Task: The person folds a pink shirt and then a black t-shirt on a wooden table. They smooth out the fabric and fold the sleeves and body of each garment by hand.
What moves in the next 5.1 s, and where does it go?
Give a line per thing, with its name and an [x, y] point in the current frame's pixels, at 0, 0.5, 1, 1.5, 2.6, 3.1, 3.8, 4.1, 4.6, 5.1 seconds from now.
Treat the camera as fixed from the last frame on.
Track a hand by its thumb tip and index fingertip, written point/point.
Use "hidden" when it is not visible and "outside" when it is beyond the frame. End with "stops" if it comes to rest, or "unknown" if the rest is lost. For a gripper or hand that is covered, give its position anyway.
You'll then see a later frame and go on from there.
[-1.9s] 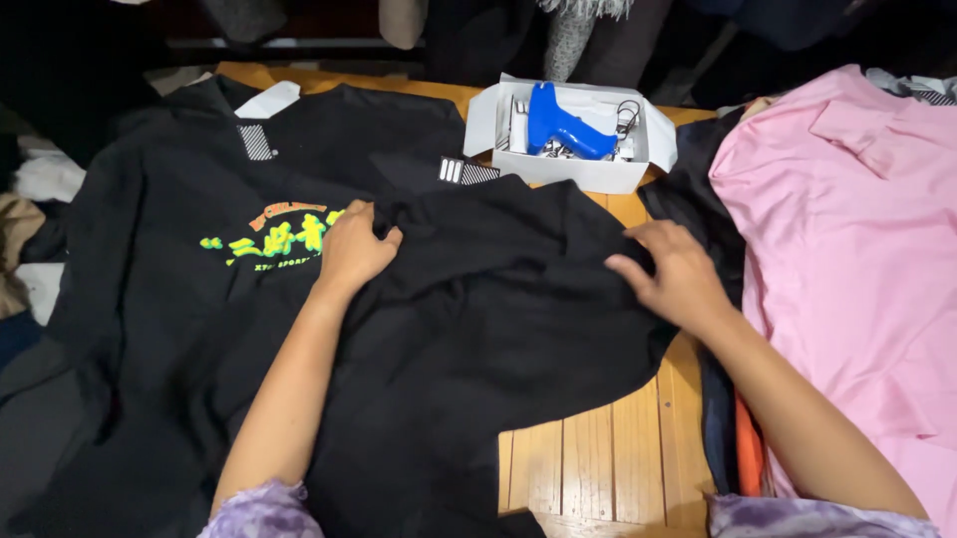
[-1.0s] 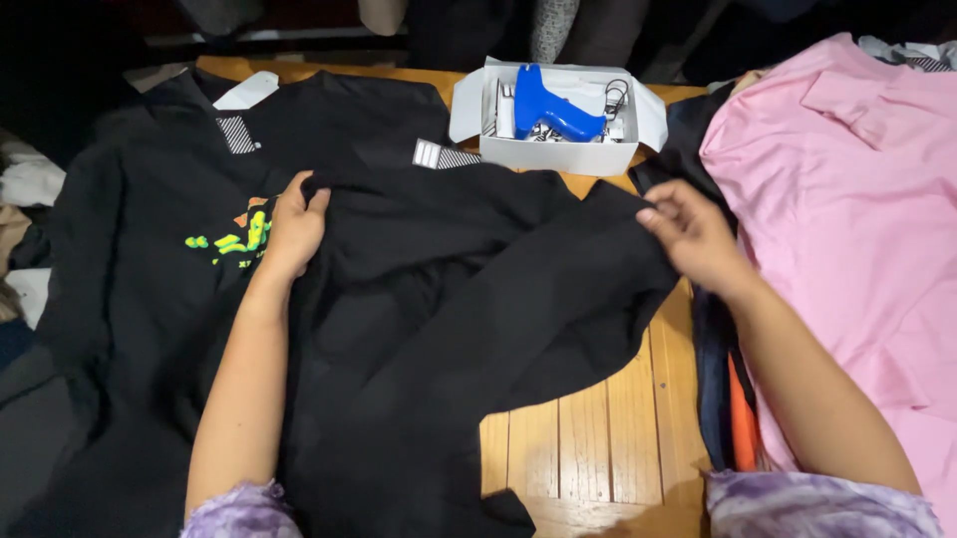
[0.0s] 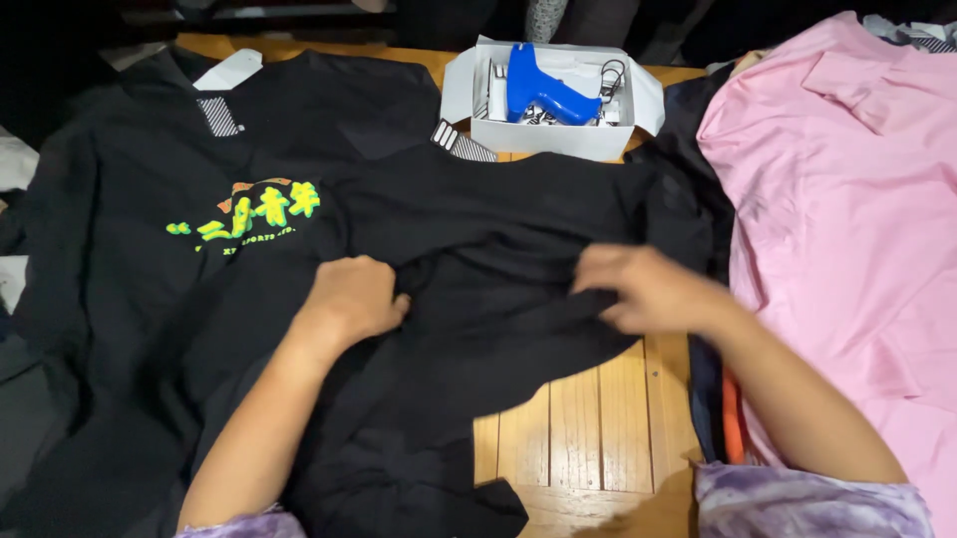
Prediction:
plain black shirt with hang tag: [501, 269] [488, 263] [498, 244] [524, 296] [521, 338] [518, 345] [561, 350] [592, 318] [659, 252] [633, 234]
left hand: [404, 297]/[377, 293] [326, 207]/[315, 167] [349, 219]/[354, 200] [429, 252]/[416, 253] [421, 265]/[427, 243] [374, 240]/[387, 211] [605, 235]/[602, 170] [581, 208]/[605, 133] [734, 316]/[684, 264] [560, 218]/[579, 198]
right hand: [604, 310]/[573, 289] [697, 256]/[665, 181] [601, 279]/[585, 267] [616, 268]/[602, 250] [627, 243]/[620, 229] [636, 253]/[631, 213] [592, 265]/[596, 172] [644, 174]/[656, 147] [773, 132]/[777, 154] [820, 86]/[873, 59]

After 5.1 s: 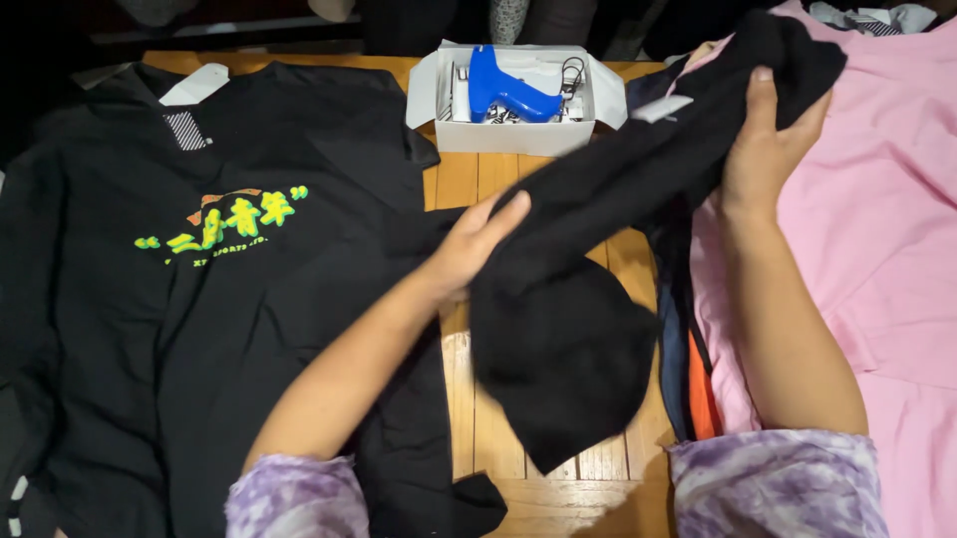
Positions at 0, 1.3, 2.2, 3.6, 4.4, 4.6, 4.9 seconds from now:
plain black shirt with hang tag: [598, 224] [504, 238] [492, 268] [482, 304] [474, 347] [478, 346] [494, 321]
left hand: [523, 212]/[544, 192] [450, 337]/[476, 313] [415, 313]/[412, 238] [347, 303]/[358, 302] [353, 254]/[332, 223] [354, 230]/[351, 227] [342, 225]/[338, 210]
right hand: [766, 72]/[813, 43] [586, 326]/[549, 265] [527, 338]/[533, 278] [612, 345]/[592, 334] [543, 283]/[548, 257] [549, 258]/[561, 232] [643, 197]/[647, 165]

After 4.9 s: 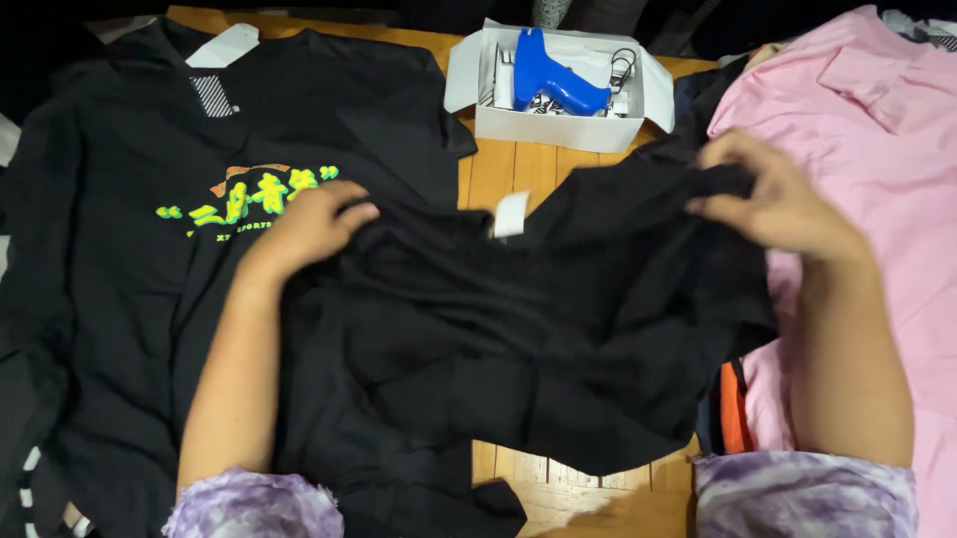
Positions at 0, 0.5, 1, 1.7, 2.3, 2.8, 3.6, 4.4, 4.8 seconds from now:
plain black shirt with hang tag: [523, 321] [514, 303] [522, 313] [513, 339] [522, 330] stops
left hand: [371, 210]/[366, 193] [414, 240]/[414, 208] [429, 309]/[429, 303] [406, 225]/[401, 203] [481, 210]/[480, 191] [500, 208]/[500, 181] [518, 186]/[511, 175] [381, 226]/[335, 201] [395, 288]/[332, 247]
right hand: [691, 205]/[700, 172] [579, 274]/[578, 235] [570, 349]/[572, 340] [607, 214]/[616, 198] [574, 199]/[569, 174] [555, 179]/[555, 162] [528, 258]/[523, 241] [652, 237]/[671, 205] [637, 322]/[685, 221]

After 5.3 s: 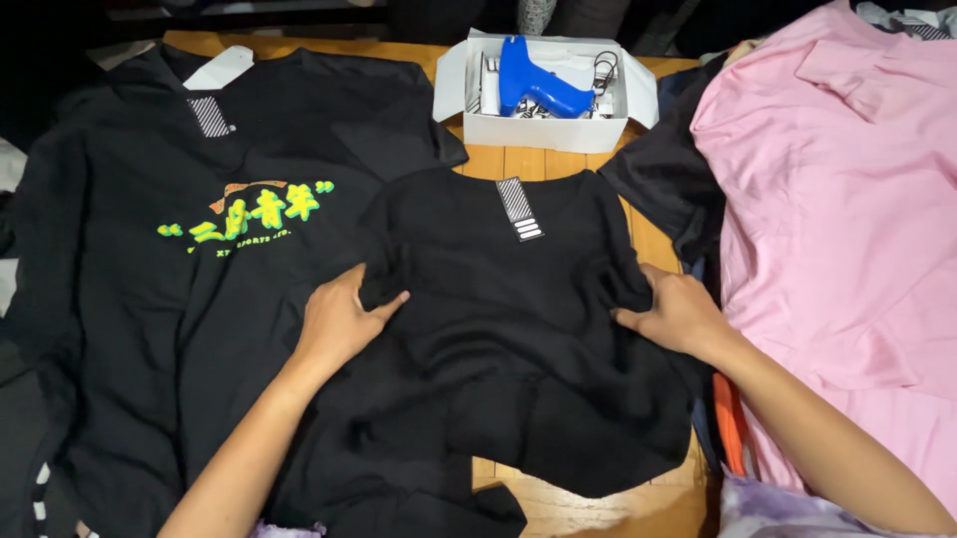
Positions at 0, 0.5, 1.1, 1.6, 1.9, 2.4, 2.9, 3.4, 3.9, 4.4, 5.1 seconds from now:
plain black shirt with hang tag: [511, 329] [523, 312] [779, 273] outside [872, 274] [851, 270] [800, 236] [801, 231] [890, 232] [950, 246] [889, 299]
left hand: [407, 295]/[380, 277] [408, 258]/[388, 225] [628, 167]/[594, 117] [872, 126]/[837, 75] [758, 192]/[740, 138] [770, 52]/[764, 45] [723, 34]/[695, 25] [716, 75]/[739, 49] [706, 278]/[816, 236] [893, 354]/[923, 340] [813, 499]/[862, 501]
right hand: [609, 315]/[626, 283] [628, 263]/[634, 222] outside unknown

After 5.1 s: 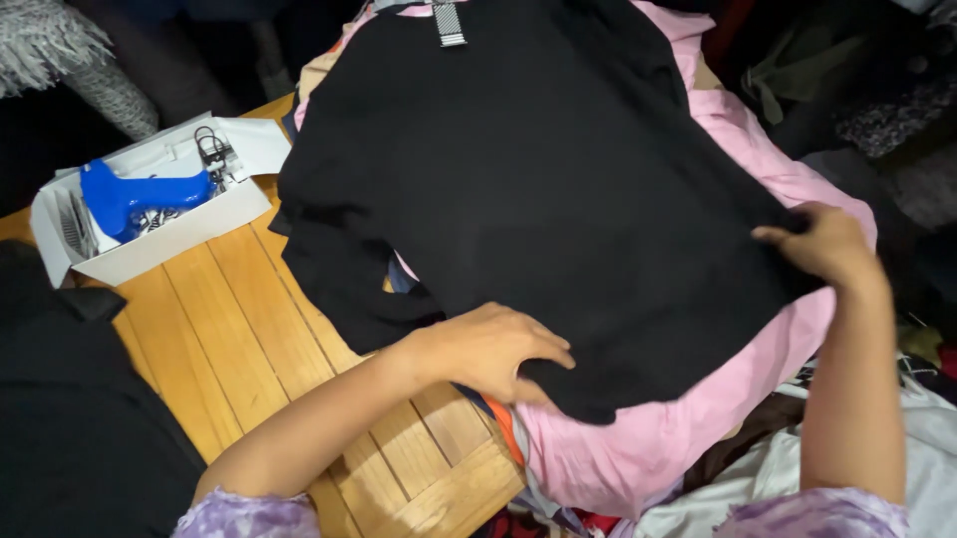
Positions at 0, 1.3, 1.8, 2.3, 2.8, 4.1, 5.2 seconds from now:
plain black shirt with hang tag: [531, 194] [533, 216] [536, 208] [537, 217] [540, 202] [520, 210] [519, 217]
left hand: [532, 390]/[572, 362] [508, 96]/[519, 71] [587, 55]/[593, 60] [560, 44]/[568, 66] [512, 12]/[547, 42] [509, 170]/[509, 156] [519, 48]/[519, 47]
right hand: [755, 226]/[795, 212] [659, 97]/[674, 97] [672, 14]/outside [658, 92]/[645, 78] [626, 97]/[567, 91] [584, 104]/[588, 91] [656, 56]/[639, 31]

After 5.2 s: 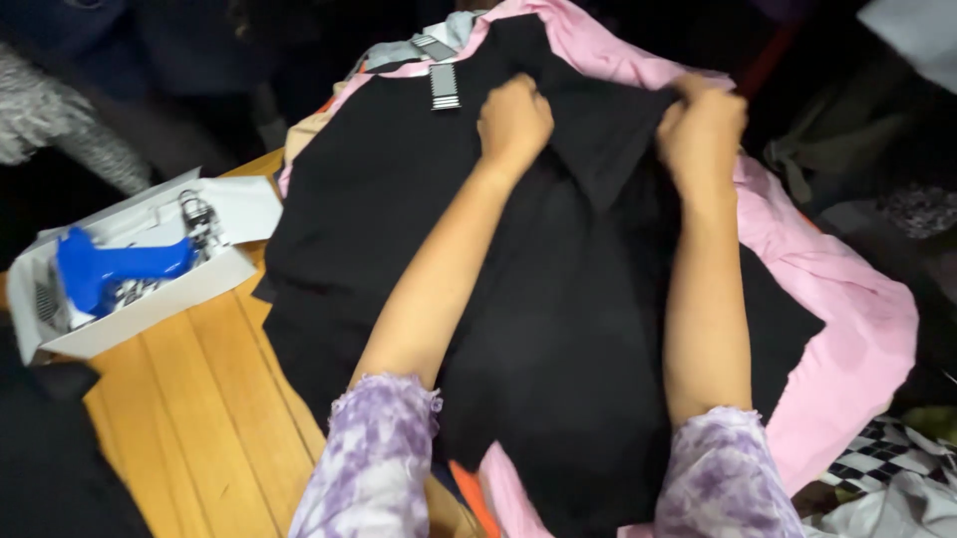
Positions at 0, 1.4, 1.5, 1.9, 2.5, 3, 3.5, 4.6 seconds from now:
plain black shirt with hang tag: [531, 276] [528, 277] [530, 277] [528, 271] [526, 269] [533, 275] [523, 271] [432, 356]
left hand: [534, 102]/[534, 99] [540, 115]/[526, 137] [529, 115]/[513, 138] [564, 232]/[550, 208] [516, 304]/[517, 299] [416, 278]/[420, 270] [378, 429]/[374, 389] [253, 438]/[213, 317]
right hand: [683, 117]/[664, 90] [641, 116]/[660, 77] [640, 119]/[657, 80] [624, 114]/[603, 79] [573, 136]/[556, 127] [528, 160]/[510, 123] [489, 171]/[492, 137] [230, 379]/[229, 349]

